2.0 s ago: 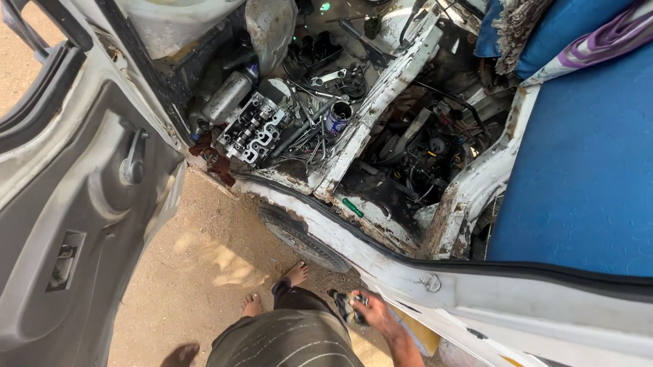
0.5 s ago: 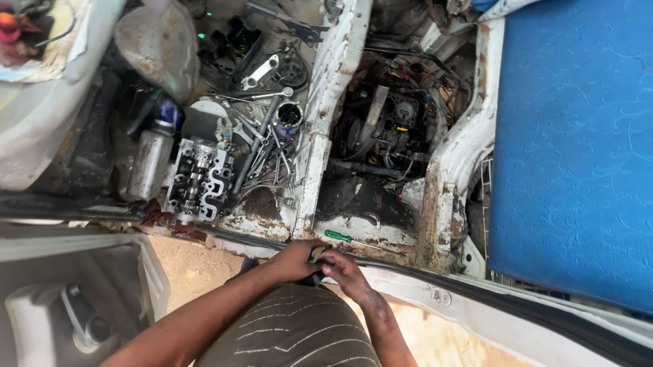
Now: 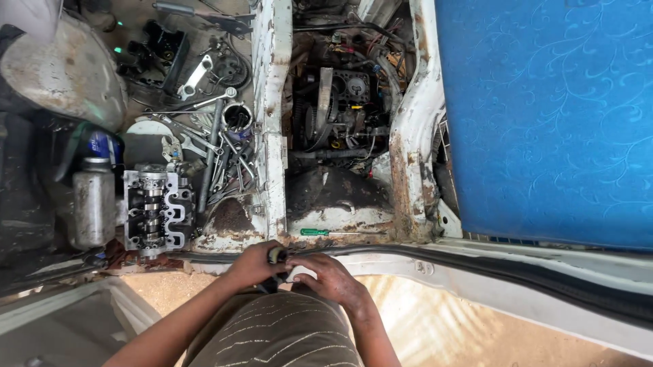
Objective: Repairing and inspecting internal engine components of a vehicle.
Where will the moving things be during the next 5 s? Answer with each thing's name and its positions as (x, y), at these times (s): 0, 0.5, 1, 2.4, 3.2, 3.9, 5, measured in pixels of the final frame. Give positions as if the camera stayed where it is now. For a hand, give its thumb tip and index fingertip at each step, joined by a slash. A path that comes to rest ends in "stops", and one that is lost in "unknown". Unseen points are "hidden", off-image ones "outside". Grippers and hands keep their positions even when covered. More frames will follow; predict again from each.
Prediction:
dark grey striped rag: (276, 263) (336, 237) (342, 229) hidden (304, 152) (304, 152) (300, 163)
left hand: (287, 266)/(282, 252) (321, 228)/(326, 217) (298, 152)/(286, 142) (302, 84)/(293, 81) (298, 63)/(285, 55) (293, 90)/(281, 83) (300, 80)/(291, 80)
right hand: (295, 281)/(289, 260) (329, 256)/(333, 217) (364, 236)/(359, 219) (302, 162)/(304, 155) (304, 156)/(302, 146) (304, 156)/(302, 144) (301, 161)/(303, 152)

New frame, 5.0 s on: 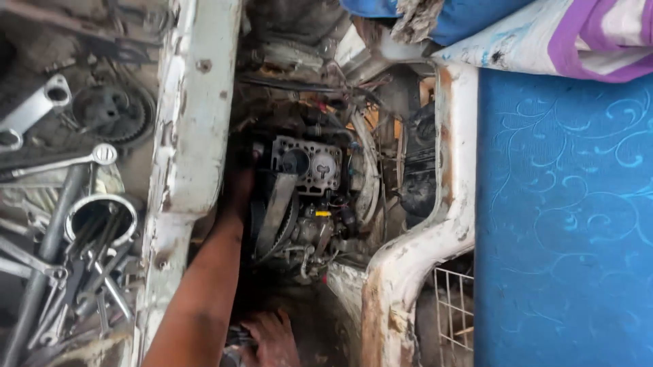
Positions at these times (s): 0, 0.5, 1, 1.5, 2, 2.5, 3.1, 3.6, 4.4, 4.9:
dark grey striped rag: (238, 342) (258, 310) (265, 285) (271, 265) (262, 270) (258, 270) (255, 272) stops
left hand: (254, 147)/(241, 140) (254, 144)/(243, 135) (256, 129)/(247, 128) (257, 139)/(243, 126) (261, 135)/(243, 125) (255, 138)/(239, 123) (252, 133)/(243, 124) (246, 132)/(236, 127) (246, 131)/(235, 122) (247, 127)/(235, 120)
right hand: (240, 338)/(246, 315) (269, 306)/(252, 295) unknown

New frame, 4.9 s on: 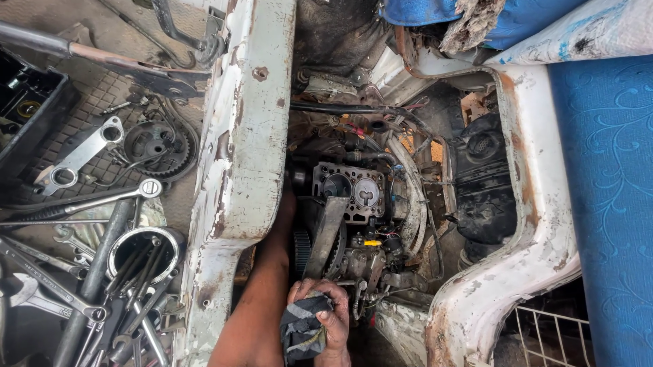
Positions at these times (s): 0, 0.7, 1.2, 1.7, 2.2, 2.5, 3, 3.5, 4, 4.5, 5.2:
dark grey striped rag: (304, 326) (305, 328) (326, 341) (335, 342) (336, 331) (334, 328) (333, 330) (328, 330) (330, 329) (337, 329) (347, 326)
left hand: (286, 173)/(273, 166) (283, 173)/(270, 169) (279, 205)/(275, 195) (271, 235)/(268, 230) (274, 238)/(273, 227) (256, 234)/(264, 235) (257, 235)/(267, 233) (274, 230)/(258, 219) (267, 231)/(265, 226) (280, 228)/(276, 218) (273, 225)/(273, 234)
right hand: (321, 316)/(311, 295) (320, 317)/(307, 303) (350, 324)/(335, 307) (370, 331)/(354, 312) (370, 322)/(356, 302) (368, 318)/(355, 299) (366, 320)/(352, 300) (360, 320)/(347, 301) (364, 319)/(351, 299) (370, 318)/(355, 299) (379, 313)/(366, 296)

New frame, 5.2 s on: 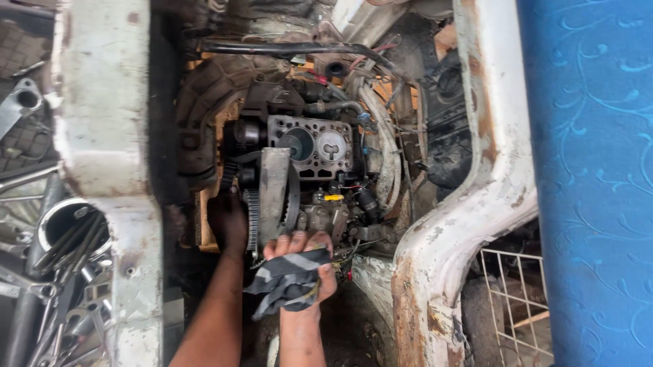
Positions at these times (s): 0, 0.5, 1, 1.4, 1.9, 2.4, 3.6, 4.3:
dark grey striped rag: (287, 280) (292, 273) (296, 263) (295, 266) (291, 266) (293, 271) (355, 306) hidden
toothed timing pulley: (252, 217) (252, 217) (244, 212) (231, 214) (231, 212) (236, 214) (240, 219) (246, 213)
left hand: (233, 188)/(237, 198) (232, 193)/(225, 198) (237, 227)/(247, 231) (240, 230)/(243, 227) (243, 224)/(245, 226) (247, 225)/(248, 229) (235, 225)/(240, 226) (246, 216)/(248, 216)
right hand: (321, 266)/(309, 249) (330, 260)/(316, 243) (332, 252)/(320, 236) (329, 253)/(313, 238) (327, 255)/(310, 239) (329, 256)/(311, 241) (394, 291)/(388, 293) outside

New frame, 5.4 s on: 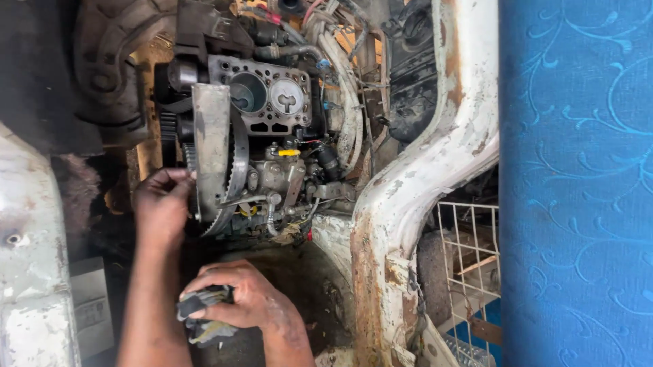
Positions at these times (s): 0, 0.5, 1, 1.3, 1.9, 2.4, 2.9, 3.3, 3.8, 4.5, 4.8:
left hand: (189, 178)/(190, 177) (189, 176)/(191, 172) (179, 205)/(190, 198) (180, 185)/(186, 190) (168, 171)/(185, 197) (172, 172)/(182, 204) (164, 170)/(176, 199) (92, 175)/(167, 162) (167, 167)/(184, 203) (181, 177)/(178, 206) (94, 173)/(157, 155)
right hand: (198, 318)/(190, 299) (200, 318)/(194, 299) (205, 317)/(198, 294) (204, 315)/(199, 292) (204, 311)/(202, 289) (199, 312)/(197, 289) (198, 311)/(196, 288) (202, 312)/(198, 288) (203, 307)/(201, 284) (196, 312)/(197, 285) (194, 312)/(195, 286)

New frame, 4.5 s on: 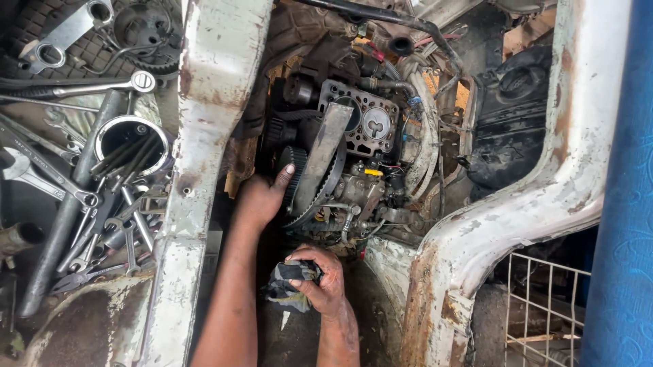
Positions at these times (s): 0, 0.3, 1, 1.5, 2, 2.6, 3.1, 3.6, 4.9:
dark grey striped rag: (293, 284) (292, 284) (297, 283) (333, 268) (387, 230) (404, 245) (392, 245) (405, 236) (388, 259)
left hand: (291, 168)/(276, 192) (236, 150)/(276, 146) (234, 152)/(263, 140) (246, 152)/(280, 145) (393, 262)/(382, 230) (386, 223)/(396, 251) (407, 255)/(386, 260) (400, 230)/(398, 210) (415, 266)/(400, 245)
right hand: (290, 282)/(291, 261) (290, 282)/(290, 261) (300, 282)/(299, 260) (360, 262)/(351, 248) (405, 249)/(393, 227) (418, 251)/(403, 237) (386, 240)/(387, 232) (405, 246)/(402, 230) (412, 253)/(408, 241)

